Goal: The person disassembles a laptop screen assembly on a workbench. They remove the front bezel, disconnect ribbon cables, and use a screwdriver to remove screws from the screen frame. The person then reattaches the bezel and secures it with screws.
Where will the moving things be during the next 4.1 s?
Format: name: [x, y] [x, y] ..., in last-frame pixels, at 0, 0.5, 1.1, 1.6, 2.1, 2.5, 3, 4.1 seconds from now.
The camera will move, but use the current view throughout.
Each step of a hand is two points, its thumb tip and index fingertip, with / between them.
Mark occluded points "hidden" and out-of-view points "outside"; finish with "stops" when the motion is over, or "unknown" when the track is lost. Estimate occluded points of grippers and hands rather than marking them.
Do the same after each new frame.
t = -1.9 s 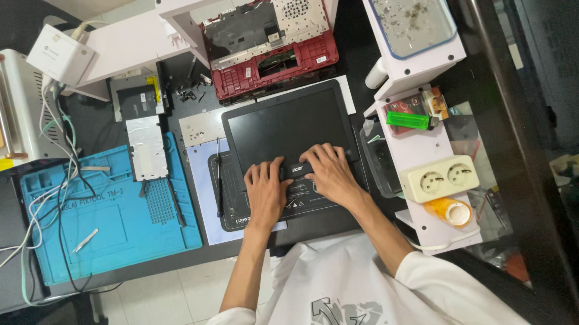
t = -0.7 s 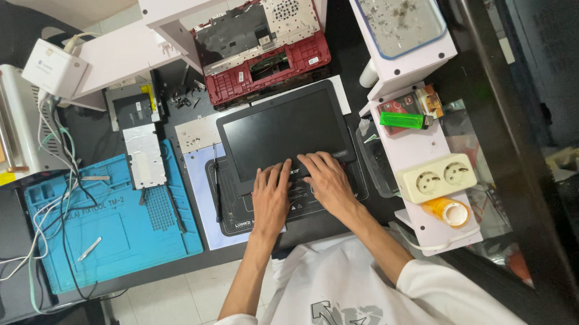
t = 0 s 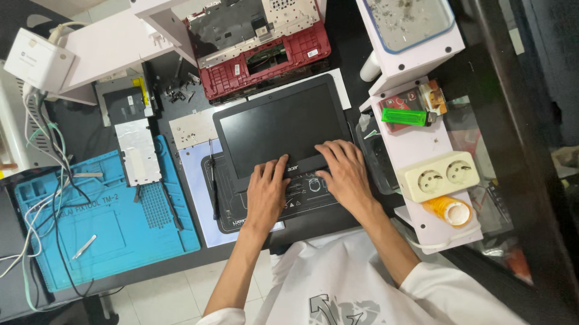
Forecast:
left hand: [287, 181]/[285, 156] [287, 176]/[279, 156] [289, 179]/[280, 157] [289, 178]/[289, 155] [287, 181]/[282, 161] [289, 181]/[283, 158] [270, 184]/[254, 163] [238, 191]/[239, 163]
right hand: [319, 173]/[319, 147] [323, 168]/[321, 145] [333, 122]/[341, 111] [334, 126]/[335, 110] [304, 181]/[298, 155] [308, 179]/[303, 151] [316, 175]/[309, 153] [262, 187]/[250, 159]

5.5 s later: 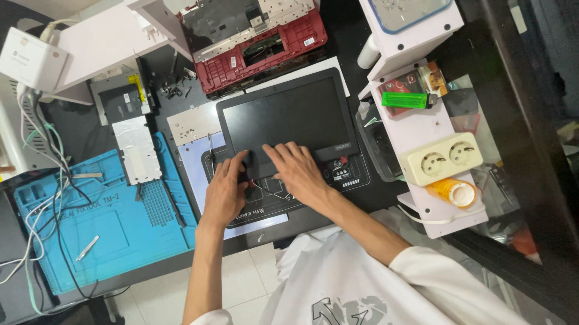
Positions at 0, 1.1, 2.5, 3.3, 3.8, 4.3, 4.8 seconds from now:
laptop screen in red lid: [286, 121] [282, 117] [281, 122] [293, 121] [297, 126] [304, 121] [289, 130]
left hand: [244, 187]/[245, 152] [275, 181]/[268, 154] [297, 170]/[294, 149] [291, 131]/[289, 110] [302, 92]/[315, 67] [299, 104]/[301, 84] [241, 178]/[236, 170]
right hand: [278, 175]/[268, 146] [303, 168]/[285, 146] [310, 170]/[303, 146] [308, 175]/[302, 152] [309, 175]/[302, 156] [308, 169]/[302, 154] [296, 179]/[295, 160]

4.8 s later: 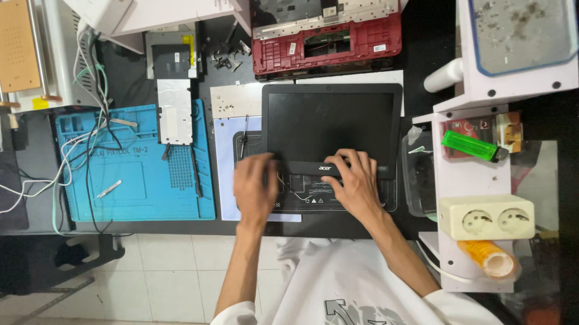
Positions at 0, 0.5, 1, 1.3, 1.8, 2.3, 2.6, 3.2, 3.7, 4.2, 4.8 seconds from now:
black plastic spudger: [196, 172] [184, 176] [308, 138] [322, 129] [336, 134] [305, 133] [311, 128] [283, 145] [285, 136] [252, 188] [264, 189]
left hand: [270, 164]/[267, 155] [185, 185]/[179, 185] [318, 142]/[309, 148] [328, 137]/[317, 144] [336, 144]/[326, 150] [311, 141]/[304, 145] [315, 137]/[304, 144] [276, 136]/[277, 136] [287, 121]/[287, 120] [254, 198]/[252, 207] [258, 198]/[266, 213]
right hand: [323, 179]/[327, 159] [322, 181]/[326, 163] [324, 180]/[329, 159] [324, 181]/[330, 158] [324, 181]/[337, 157] [326, 175]/[333, 157] [326, 174]/[334, 157] [329, 175]/[336, 155] [327, 175]/[335, 155] [294, 180]/[297, 155] [281, 175]/[280, 154]

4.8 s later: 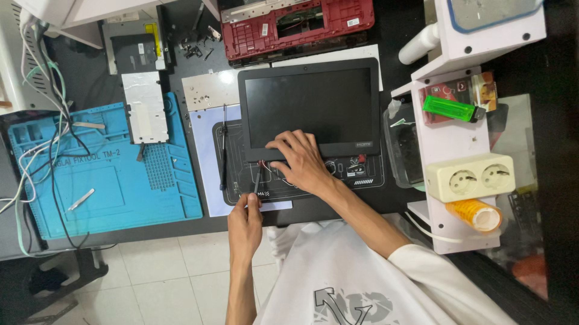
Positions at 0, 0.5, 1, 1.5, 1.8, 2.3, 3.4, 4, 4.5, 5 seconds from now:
black plastic spudger: [256, 183] [259, 182] [255, 180] [260, 181] [193, 185] [120, 186] stops
left hand: [250, 193]/[260, 208] [251, 193]/[262, 202] [252, 193]/[253, 194] [261, 188]/[267, 192] [193, 197]/[195, 198] [275, 169]/[261, 144] [269, 171]/[251, 148] [271, 169]/[254, 150] [274, 173]/[259, 153] [294, 171]/[283, 151]
right hand: [272, 167]/[269, 146] [271, 168]/[269, 149] [272, 170]/[264, 149] [274, 169]/[266, 150] [274, 169]/[268, 151] [275, 165]/[269, 147] [276, 169]/[282, 147] [281, 169]/[295, 150] [302, 163]/[313, 149] [316, 165]/[328, 142]

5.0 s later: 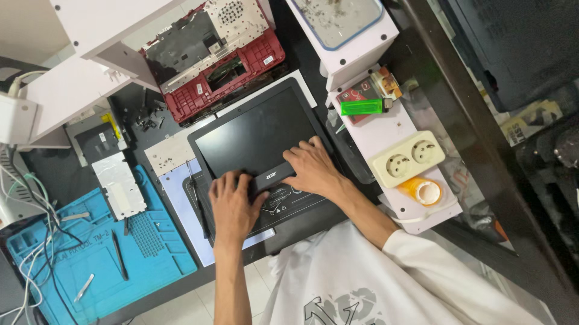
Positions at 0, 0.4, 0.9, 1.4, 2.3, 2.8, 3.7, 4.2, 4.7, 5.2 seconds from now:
black Acer screen bezel: [260, 138] [259, 134] [259, 136] [251, 135] [222, 97] [231, 57] [210, 48] [224, 61] stops
small black hinge piece: hidden hidden hidden hidden hidden hidden hidden [133, 129] [144, 126] [149, 133]
left hand: [265, 194]/[249, 180] [258, 177]/[251, 171] [278, 182]/[270, 167] [271, 149]/[257, 141] [267, 134]/[240, 120] [266, 100]/[240, 86] [240, 78]/[218, 64] [137, 138]/[127, 126] [146, 134]/[140, 127] [151, 140]/[143, 130]
right hand: [285, 183]/[289, 159] [280, 193]/[279, 189] [275, 174]/[263, 143] [268, 172]/[270, 134] [266, 176]/[272, 133] [267, 177]/[268, 136] [266, 177]/[267, 136] [265, 177]/[266, 136] [263, 179]/[265, 139] [264, 146]/[265, 131]

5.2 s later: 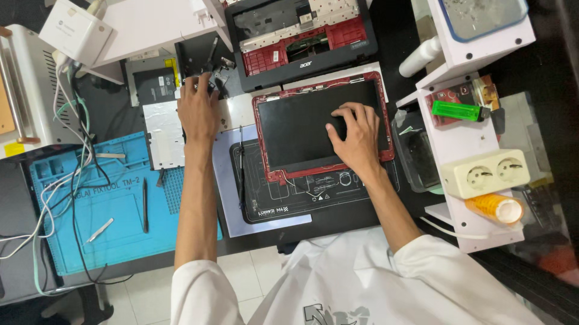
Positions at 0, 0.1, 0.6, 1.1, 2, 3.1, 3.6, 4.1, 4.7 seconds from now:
small black hinge piece: [214, 87] [213, 86] [193, 92] [303, 147] [298, 172] [297, 185] [286, 182] stops
left hand: [213, 95]/[209, 82] [213, 93]/[212, 85] [195, 99]/[193, 88] [292, 149]/[298, 148] [289, 165]/[287, 160] [293, 196]/[290, 190] [286, 189]/[280, 185] [285, 190]/[283, 182] [289, 193]/[283, 179]
right hand: [328, 128]/[334, 114] [326, 138]/[332, 118] [320, 164]/[323, 130] [321, 153]/[327, 122] [311, 183]/[309, 169] [309, 176]/[310, 174] [306, 181]/[305, 173] [301, 186]/[296, 176] [296, 193]/[289, 174]

